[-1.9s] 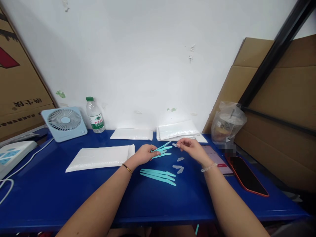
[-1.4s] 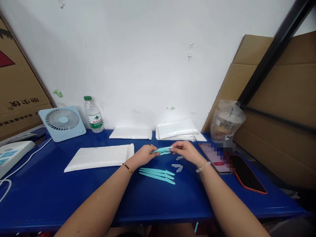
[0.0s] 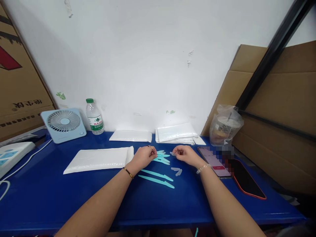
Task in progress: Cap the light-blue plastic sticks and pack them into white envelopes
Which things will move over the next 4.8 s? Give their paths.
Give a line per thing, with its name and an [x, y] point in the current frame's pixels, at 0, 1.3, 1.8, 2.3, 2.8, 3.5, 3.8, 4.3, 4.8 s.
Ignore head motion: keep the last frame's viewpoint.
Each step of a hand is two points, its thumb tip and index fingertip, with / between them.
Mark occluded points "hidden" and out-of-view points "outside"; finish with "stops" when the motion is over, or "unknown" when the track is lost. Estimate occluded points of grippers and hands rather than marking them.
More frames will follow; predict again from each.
light-blue plastic stick: [157, 174] [162, 173] [163, 158] hidden hidden hidden hidden hidden hidden
light-blue plastic stick: [157, 181] [157, 181] [157, 181] [157, 181] [163, 167] [162, 166] hidden hidden hidden
clear plastic cap: [175, 169] [172, 165] [173, 158] hidden hidden hidden hidden hidden hidden
clear plastic cap: [179, 172] [179, 172] [179, 172] [179, 172] [173, 166] [169, 166] hidden hidden hidden
left hand: [157, 155]/[156, 156] [160, 173]/[159, 171] [158, 158]/[157, 158] [161, 172]/[161, 163] [159, 168]/[157, 167] [160, 168]/[158, 159] [156, 167]/[156, 155] [158, 167]/[158, 162] [171, 158]/[166, 161]
right hand: [176, 156]/[174, 156] [174, 167]/[175, 165] [173, 159]/[173, 159] [177, 171]/[175, 165] [176, 169]/[177, 167] [167, 169]/[169, 168] [164, 168]/[161, 151] [166, 166]/[163, 162] [161, 144]/[156, 142]

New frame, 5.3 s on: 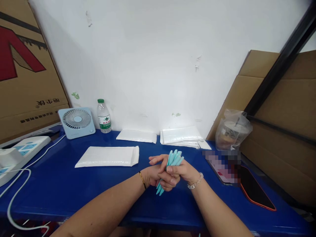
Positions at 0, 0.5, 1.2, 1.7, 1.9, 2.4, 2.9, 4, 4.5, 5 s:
white bubble envelope: [108, 156] [109, 157] [150, 155] [154, 148] [152, 156] [152, 163] [180, 132] [184, 132] stops
white bubble envelope: [137, 136] [137, 136] [137, 136] [137, 136] [137, 136] [137, 136] [137, 136] [151, 141] [148, 144] [132, 136]
bunch of light-blue plastic sticks: [169, 170] [184, 158] [177, 150] [168, 131] hidden hidden hidden hidden hidden hidden
left hand: [181, 188]/[172, 183] [119, 172]/[127, 145] [152, 161]/[157, 147] [162, 158]/[156, 131] [161, 155]/[155, 131] [151, 146]/[151, 138] [135, 142]/[130, 135] [143, 145]/[148, 145] [140, 142]/[140, 142] [138, 124]/[138, 124]
right hand: [170, 171]/[162, 171] [174, 148]/[174, 150] [179, 134]/[171, 139] [155, 128]/[154, 131] [159, 125]/[156, 126] [155, 141]/[158, 140] [198, 126]/[198, 128] [174, 137]/[170, 135] [178, 141]/[173, 137] [195, 136]/[193, 132]

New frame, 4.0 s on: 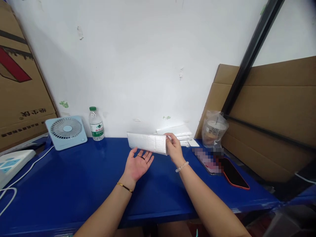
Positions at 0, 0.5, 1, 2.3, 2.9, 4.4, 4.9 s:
white bubble envelope: [147, 143] [145, 146] [141, 139] stops
white bubble envelope: hidden hidden hidden [151, 139] [151, 128] [135, 145] [109, 149]
bunch of light-blue plastic sticks: hidden hidden hidden hidden [163, 157] [166, 175] [166, 175]
left hand: [139, 148]/[144, 148] [135, 146]/[136, 145] [132, 128]/[132, 129] [149, 130]/[153, 128] [157, 121]/[150, 117] [127, 139]/[133, 137] [108, 145]/[96, 144]
right hand: [166, 138]/[163, 136] [170, 141]/[166, 138] [184, 135]/[182, 132] [168, 139]/[165, 140] [163, 146]/[160, 152] [155, 158]/[156, 157] [172, 147]/[171, 149]

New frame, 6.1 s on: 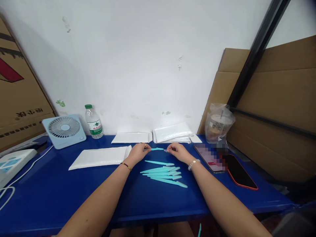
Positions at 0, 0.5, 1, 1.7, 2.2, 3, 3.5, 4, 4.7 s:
light-blue plastic stick: [159, 163] [156, 158] [152, 153] hidden hidden hidden hidden hidden hidden
light-blue plastic stick: hidden hidden [160, 169] [161, 166] [157, 156] hidden hidden hidden hidden
light-blue plastic stick: hidden hidden hidden hidden hidden [163, 172] [162, 162] hidden hidden
left hand: [151, 150]/[152, 152] [156, 162]/[155, 161] [152, 157]/[153, 153] [157, 167]/[156, 167] [152, 158]/[151, 157] [152, 158]/[152, 157] [158, 162]/[156, 163] [159, 167]/[158, 164] [161, 171]/[160, 167]
right hand: [167, 151]/[167, 152] [168, 163]/[171, 162] [169, 157]/[168, 154] [166, 166]/[167, 166] [171, 160]/[172, 159] [173, 159]/[173, 159] [171, 162]/[173, 162] [169, 175]/[171, 171] [174, 175]/[175, 172]

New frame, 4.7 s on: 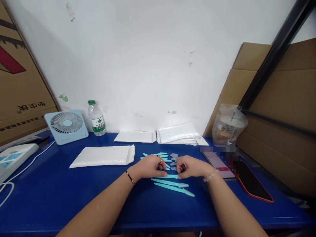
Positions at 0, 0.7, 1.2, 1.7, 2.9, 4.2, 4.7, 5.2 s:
light-blue plastic stick: [168, 176] [164, 158] hidden hidden hidden hidden hidden hidden
light-blue plastic stick: [170, 183] [170, 183] [173, 178] [163, 152] hidden hidden hidden hidden
light-blue plastic stick: [175, 189] [175, 189] [175, 189] [175, 189] [161, 146] [168, 143] [166, 148] [165, 147]
clear plastic cap: hidden hidden hidden [189, 190] [182, 149] [178, 145] [175, 150] hidden
left hand: [166, 175]/[165, 170] [159, 159]/[157, 160] [167, 177]/[165, 176] [156, 154]/[156, 156] [159, 150]/[159, 155] [156, 150]/[155, 144] [156, 159]/[154, 161] [157, 155]/[154, 156]
right hand: [180, 180]/[180, 176] [177, 162]/[179, 162] [179, 163]/[180, 164] [182, 151]/[180, 150] [184, 146]/[183, 148] [179, 144]/[179, 146] [177, 151]/[175, 151] [176, 148]/[174, 148]

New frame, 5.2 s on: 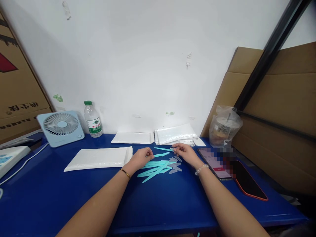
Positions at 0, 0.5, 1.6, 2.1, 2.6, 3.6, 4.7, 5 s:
left hand: [155, 156]/[152, 158] [155, 156]/[152, 157] [155, 154]/[153, 158] [155, 152]/[153, 157] [161, 173]/[157, 167] [160, 157]/[157, 164] [158, 157]/[161, 164] [160, 156]/[160, 152]
right hand: [174, 149]/[172, 149] [173, 150]/[173, 152] [176, 150]/[174, 151] [175, 151]/[173, 151] [173, 156]/[172, 155] [176, 152]/[175, 153] [173, 153]/[172, 155] [174, 151]/[172, 151]

